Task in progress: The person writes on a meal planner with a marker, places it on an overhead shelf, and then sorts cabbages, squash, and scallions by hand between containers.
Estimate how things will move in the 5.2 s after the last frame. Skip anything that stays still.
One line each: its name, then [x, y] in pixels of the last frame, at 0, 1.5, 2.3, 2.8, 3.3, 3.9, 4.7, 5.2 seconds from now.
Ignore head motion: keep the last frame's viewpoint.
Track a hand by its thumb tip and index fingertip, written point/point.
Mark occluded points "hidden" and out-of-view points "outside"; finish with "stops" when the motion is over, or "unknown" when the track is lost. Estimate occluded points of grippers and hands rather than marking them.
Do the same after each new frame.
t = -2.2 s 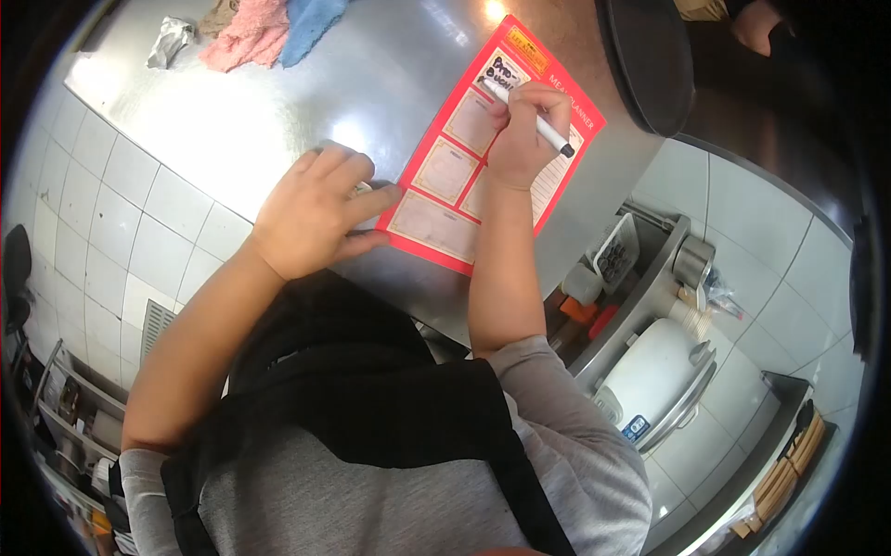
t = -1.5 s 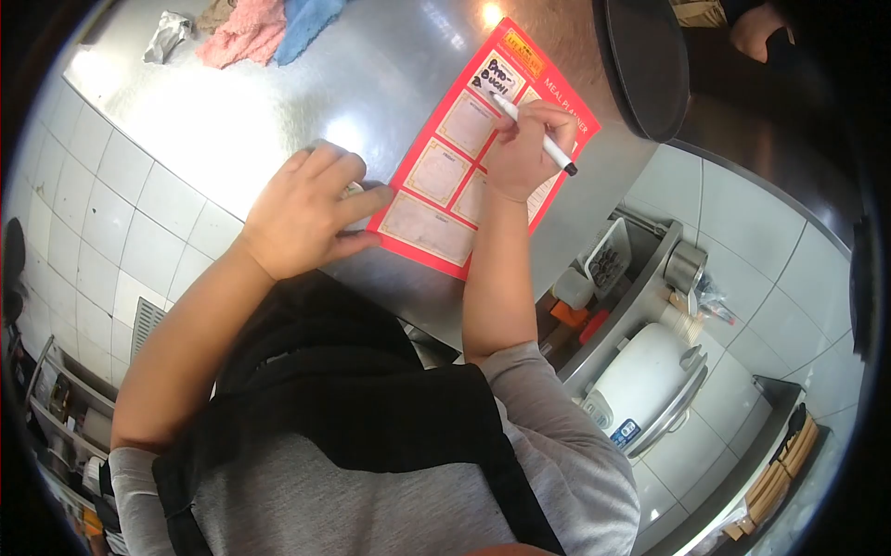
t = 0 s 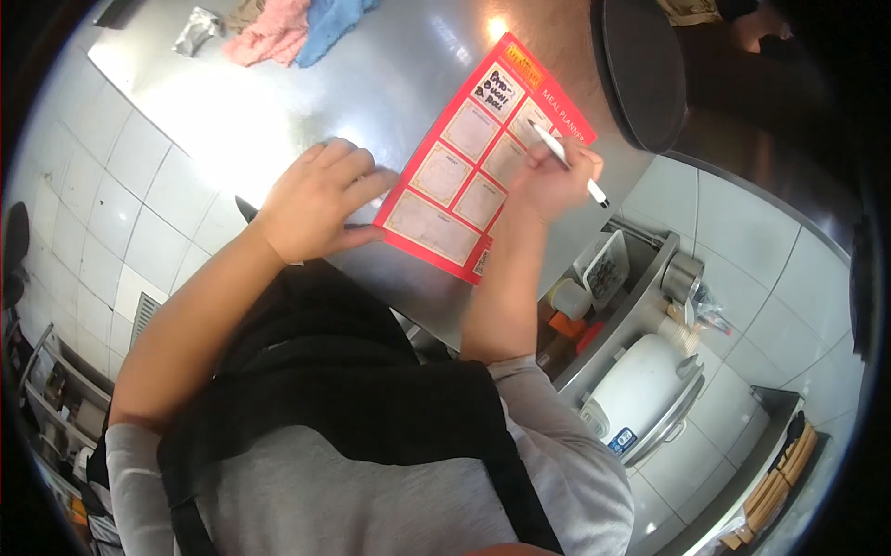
red meal planner sheet: [484, 158] [499, 172] [693, 152] hidden hidden hidden hidden hidden
white marker with black ends: [568, 163] [162, 21] outside stops
left hand: [371, 224]/[392, 176] [114, 71]/[120, 31] unknown
right hand: [561, 138]/[566, 146] [507, 290]/[506, 289] [688, 268]/[695, 268] unknown

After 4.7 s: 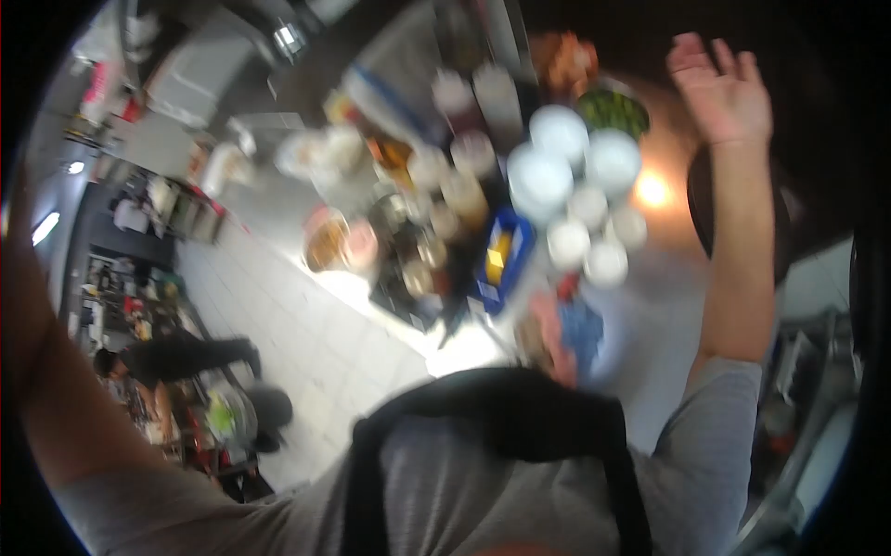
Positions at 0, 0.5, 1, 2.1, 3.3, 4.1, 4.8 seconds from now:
white marker with black ends: [491, 332] [491, 332] [564, 322] hidden hidden hidden hidden

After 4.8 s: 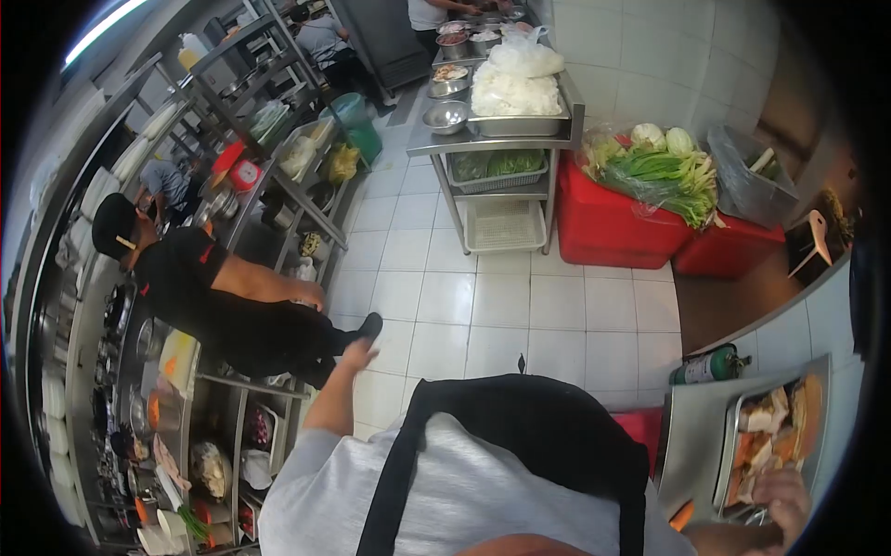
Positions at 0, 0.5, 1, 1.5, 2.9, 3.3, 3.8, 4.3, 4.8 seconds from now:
round pale green cabbage: [681, 142] [681, 142] [681, 142] [681, 142] [677, 144] [681, 128] [768, 155] [775, 174] [776, 176]
left hand: [378, 355]/[369, 346] [477, 277]/[466, 268] [542, 211]/[538, 211] [565, 201]/[558, 205] [672, 131]/[669, 141] [674, 116]/[676, 125] [761, 140]/[755, 131] [766, 161]/[763, 154] [670, 123]/[665, 125]
right hand: outside/[775, 496] [815, 222]/[803, 183] [789, 156]/[777, 120] [799, 147]/[787, 118] [688, 129]/[689, 144] [690, 121]/[698, 123] [779, 145]/[774, 148] [777, 175]/[775, 159] [735, 123]/[731, 120]

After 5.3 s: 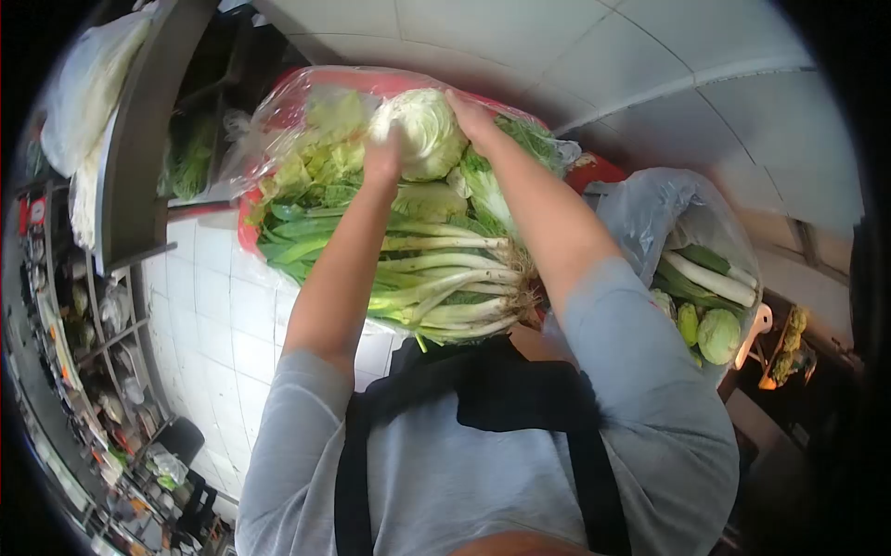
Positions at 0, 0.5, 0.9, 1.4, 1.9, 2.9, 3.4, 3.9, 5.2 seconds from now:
round whitish green cabbage: [419, 133] [407, 135] [390, 131] [323, 126] [314, 111] stops
bunch of scallions: [415, 272] [415, 272] [415, 272] [415, 272] [414, 283] [248, 216] [329, 160] [314, 140] [314, 140]
large napa cabbage: [425, 202] [425, 202] [425, 202] [425, 202] [425, 202] [425, 202] [425, 202] [396, 212] [416, 188]
left hand: [396, 122]/[367, 137] [410, 154]/[391, 141] [402, 167]/[417, 138] [356, 173]/[331, 126] [476, 344]/[496, 257] [248, 214]/[224, 167] [355, 97]/[349, 62] [401, 189]/[425, 136] [413, 204]/[404, 144]
right hand: [445, 90]/[444, 104] [531, 139]/[530, 130] [462, 189]/[456, 172] [557, 272]/[559, 258] [541, 300]/[516, 300] [158, 93]/[148, 147] [391, 52]/[365, 74] [458, 196]/[472, 204] [483, 160]/[458, 178]

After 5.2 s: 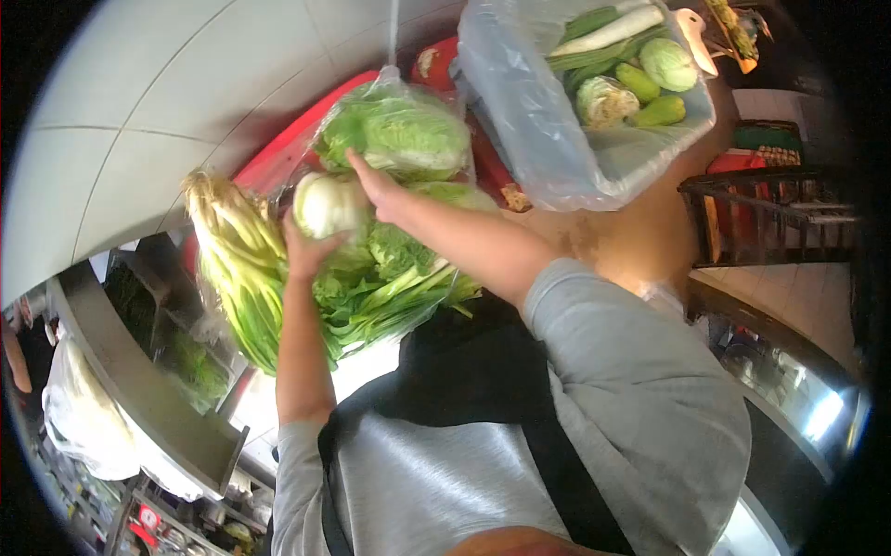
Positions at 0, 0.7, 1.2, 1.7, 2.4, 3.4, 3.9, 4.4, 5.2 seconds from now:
large napa cabbage: [334, 220] [289, 199] [640, 73] [488, 111] [381, 270] [325, 245] [334, 239] stops
left hand: [343, 232]/[294, 205] [323, 260]/[220, 235] [717, 184]/[642, 37] [510, 111]/[523, 110] [424, 297]/[424, 276] [335, 249]/[300, 251] [640, 68]/[623, 56] [581, 78]/[565, 80] [608, 77]/[580, 88]
right hand: [348, 152]/[354, 178] [333, 122]/[318, 150] [683, 43]/[619, 2] [621, 49]/[605, 35] [595, 76]/[583, 51] [391, 160]/[357, 144] [675, 22]/outside [674, 79]/[656, 40] [685, 89]/[657, 61]

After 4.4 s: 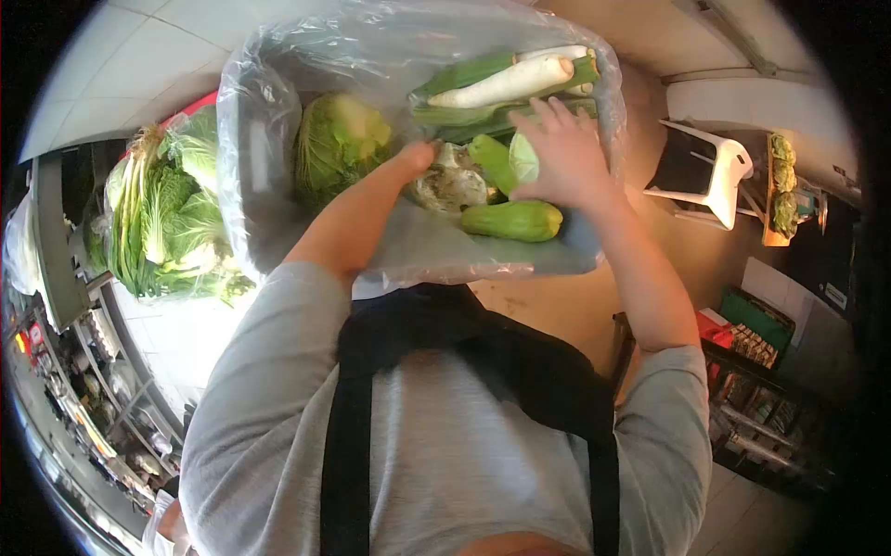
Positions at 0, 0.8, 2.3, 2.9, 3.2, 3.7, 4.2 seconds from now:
round pale green cabbage: [546, 157] [547, 182] [345, 103] [367, 127] [392, 161] [385, 160] [385, 160]
left hand: [440, 142]/[433, 139] [453, 150]/[436, 154] [279, 89]/[329, 73] [321, 99]/[357, 102] [383, 128]/[387, 125] [452, 197]/[453, 147] [473, 166]/[459, 145]
right hand: [529, 181]/[520, 109] [529, 201]/[515, 144] [420, 174]/[416, 147] [434, 208]/[432, 169] [456, 199]/[446, 157] [481, 208]/[484, 189] [502, 170]/[508, 159]

